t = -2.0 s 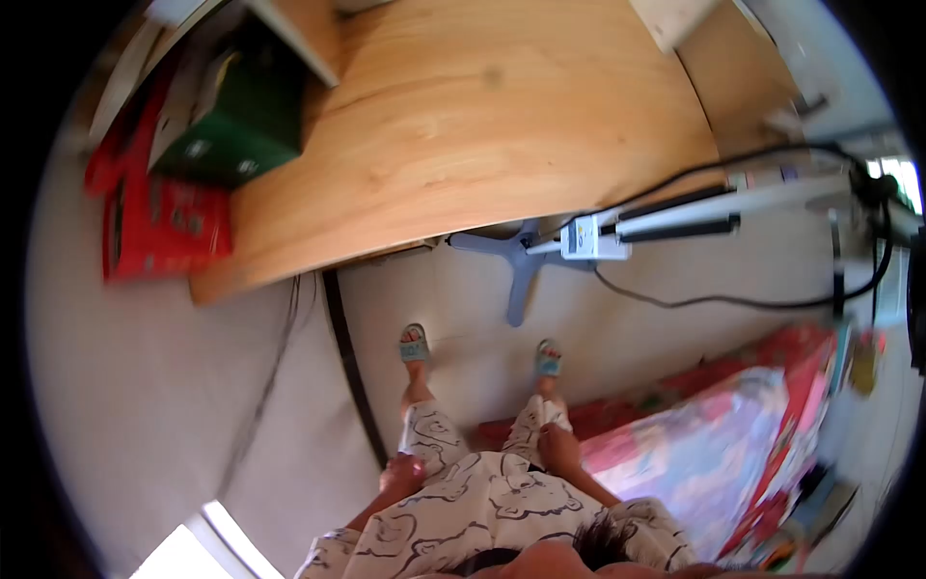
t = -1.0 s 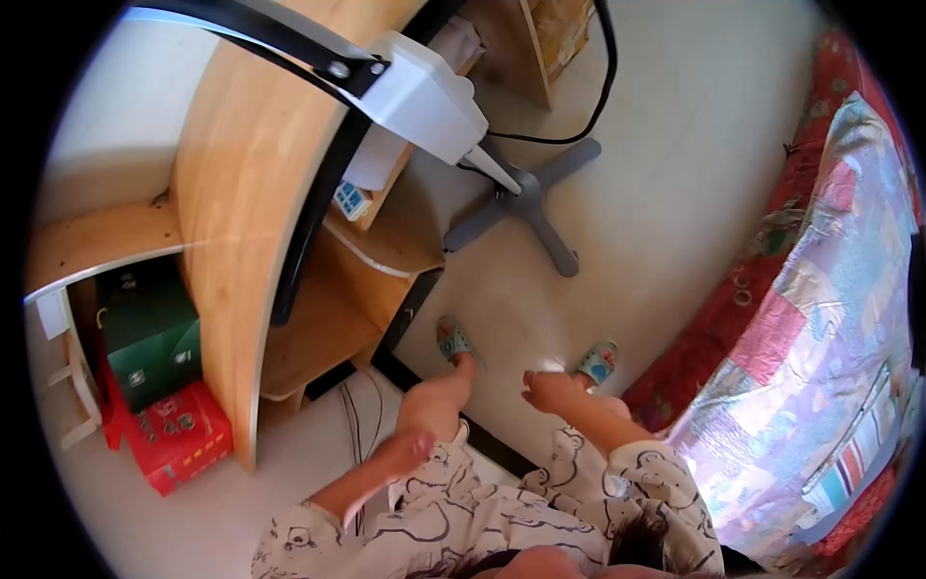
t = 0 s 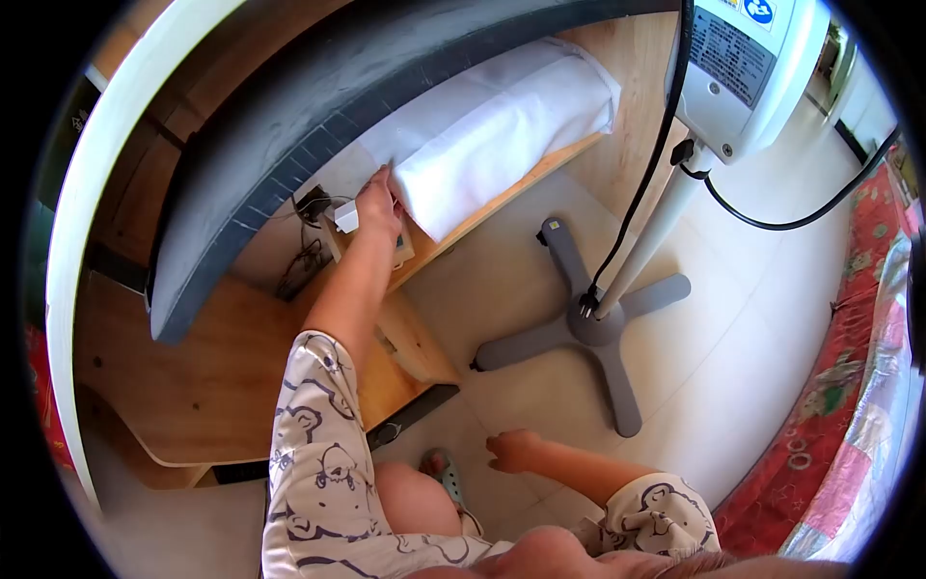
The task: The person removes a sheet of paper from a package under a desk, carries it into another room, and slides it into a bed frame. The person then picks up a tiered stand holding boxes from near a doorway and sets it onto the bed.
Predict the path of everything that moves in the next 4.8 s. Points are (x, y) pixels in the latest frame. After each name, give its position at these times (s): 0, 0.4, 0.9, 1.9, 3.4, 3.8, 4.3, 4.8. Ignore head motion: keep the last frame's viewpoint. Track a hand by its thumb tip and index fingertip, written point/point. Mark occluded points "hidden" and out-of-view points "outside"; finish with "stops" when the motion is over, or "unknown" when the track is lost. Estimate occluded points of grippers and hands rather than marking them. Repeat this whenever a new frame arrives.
white and olive sketch paper package: hidden hidden (392, 144) hidden (370, 199) (368, 210) (359, 207) (373, 195)
white fabric bag: (492, 138) (480, 135) (480, 128) (479, 132) (464, 136) (466, 139) (462, 134) (483, 112)
left hand: (383, 162)/(390, 168) (410, 159)/(399, 147) (439, 170)/(422, 146) (423, 165)/(428, 166) (375, 208)/(379, 207) (380, 222)/(384, 221) (376, 227)/(376, 222) (340, 248)/(339, 240)
right hand: (487, 454)/(487, 440) (496, 428)/(497, 418) (467, 380)/(469, 373) (472, 407)/(473, 399) (457, 183)/(445, 149) (454, 196)/(449, 163) (396, 198)/(415, 164) (428, 142)/(447, 118)

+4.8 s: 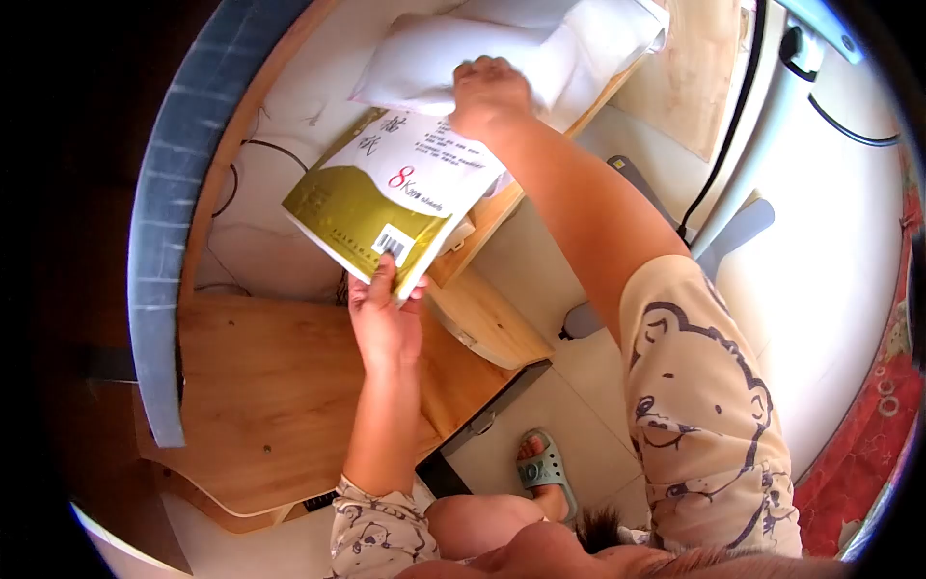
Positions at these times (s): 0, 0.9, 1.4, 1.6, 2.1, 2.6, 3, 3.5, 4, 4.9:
white and olive sketch paper package: (405, 181) (440, 342) (450, 352) (454, 349) stops
white fabric bag: (506, 55) (530, 72) (521, 98) stops
left hand: (384, 252)/(381, 243) (377, 478)/(370, 465) (383, 481)/(374, 462) (383, 480)/(374, 461) (381, 472)/(371, 454) (380, 469)/(368, 450) stops
right hand: (455, 104)/(468, 73) (491, 176)/(489, 139) (566, 284)/(562, 261) (563, 269)/(563, 257) (540, 361)/(521, 339) (533, 337)/(557, 287) (531, 338)/(554, 293) (531, 333)/(553, 287) (545, 308)/(547, 282) (550, 345)/(521, 300)

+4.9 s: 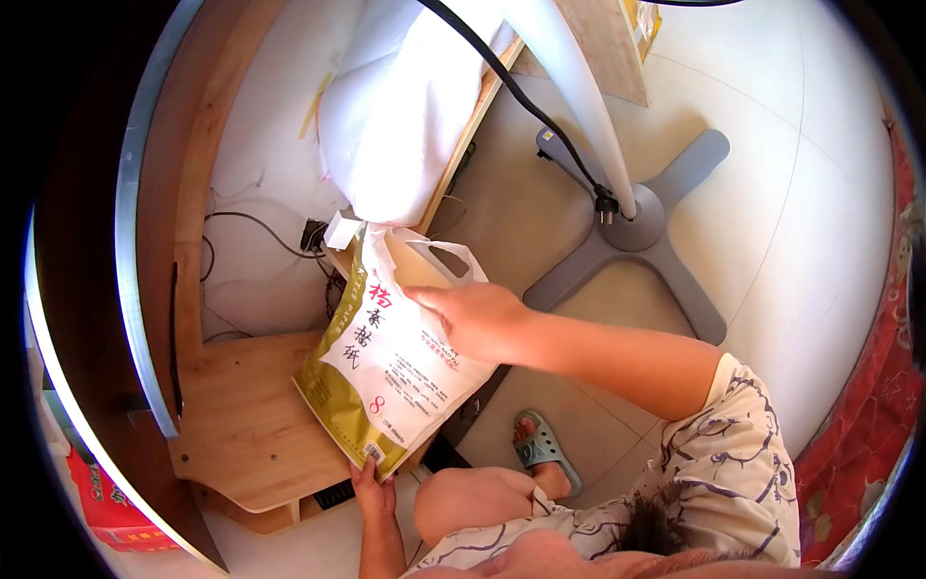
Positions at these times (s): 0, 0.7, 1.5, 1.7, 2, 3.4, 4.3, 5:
white and olive sketch paper package: (402, 345) (411, 331) (422, 386) (389, 406) (408, 391) (427, 365) stops
left hand: (371, 454)/(358, 440) (379, 445)/(377, 432) (340, 448)/(334, 425) (315, 422)/(317, 401) (306, 402)/(310, 385) (409, 413)/(427, 410) stops
right hand: (455, 326)/(426, 291) (451, 296)/(458, 288) (592, 463)/(611, 461) (538, 461)/(554, 473) (542, 440)/(547, 446) (448, 417)/(460, 427) (445, 392)/(446, 391) (442, 393)/(449, 403)

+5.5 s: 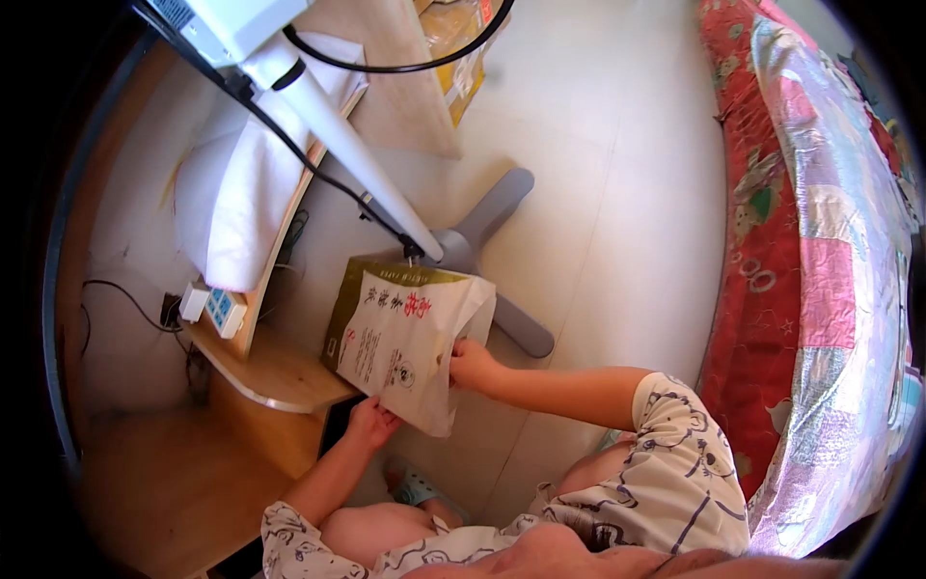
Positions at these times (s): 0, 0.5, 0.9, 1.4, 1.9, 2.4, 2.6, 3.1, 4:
white and olive sketch paper package: (408, 337) (410, 343) (409, 341) (409, 337) (402, 336) (414, 362) (416, 369) (363, 431) (315, 389)
white fabric bag: (249, 181) (249, 181) (249, 181) (249, 181) (249, 181) (249, 181) (249, 181) (249, 181) (361, 120)
cream sheet of paper: (466, 340) (475, 355) (473, 353) (530, 342) (628, 307) (688, 344) stops
left hand: (378, 391)/(392, 387) (379, 390)/(394, 386) (382, 388)/(395, 385) (379, 387)/(393, 388) (375, 370)/(394, 366) (410, 416)/(414, 407) (412, 443)/(417, 431) (391, 519)/(380, 488) (366, 430)/(344, 423)
right hand: (434, 353)/(431, 359) (475, 366)/(470, 374) (478, 365)/(472, 373) (628, 324)/(613, 319) (701, 348)/(700, 350) (530, 336)/(507, 335) (527, 371)/(517, 352) (468, 361)/(452, 340) (354, 233)/(329, 202)

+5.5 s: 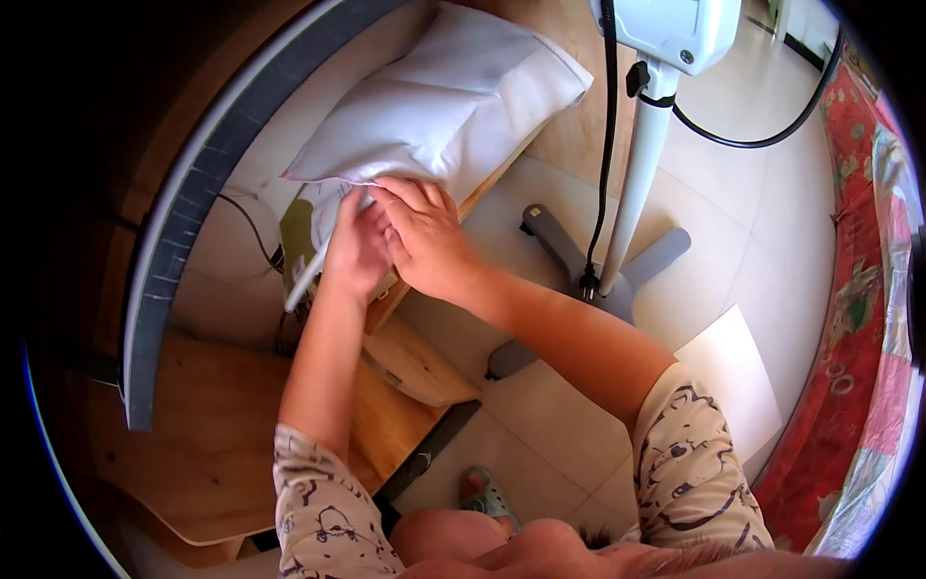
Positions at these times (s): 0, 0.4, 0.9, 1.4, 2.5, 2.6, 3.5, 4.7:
white and olive sketch paper package: (321, 232) (335, 229) (319, 220) (333, 130) hidden hidden hidden hidden
white fabric bag: (441, 113) (439, 113) (433, 129) (436, 131) (438, 138) (434, 135) (469, 104) (614, 86)
cream sheet of paper: (723, 384) (723, 384) (723, 384) (723, 384) hidden hidden (741, 377) (831, 368)
left hand: (360, 183)/(396, 192) (284, 273)/(290, 272) (304, 261)/(306, 255) (356, 171)/(365, 158) (325, 139)/(346, 140) (316, 133)/(323, 136) (447, 115)/(445, 97) (667, 534)/(660, 523)
right hand: (401, 227)/(382, 188) (410, 228)/(388, 194) (488, 120)/(526, 104) (485, 85)/(533, 72) (467, 128)/(510, 106) (469, 167)/(497, 138) (742, 420)/(749, 418) (791, 450)/(783, 461)

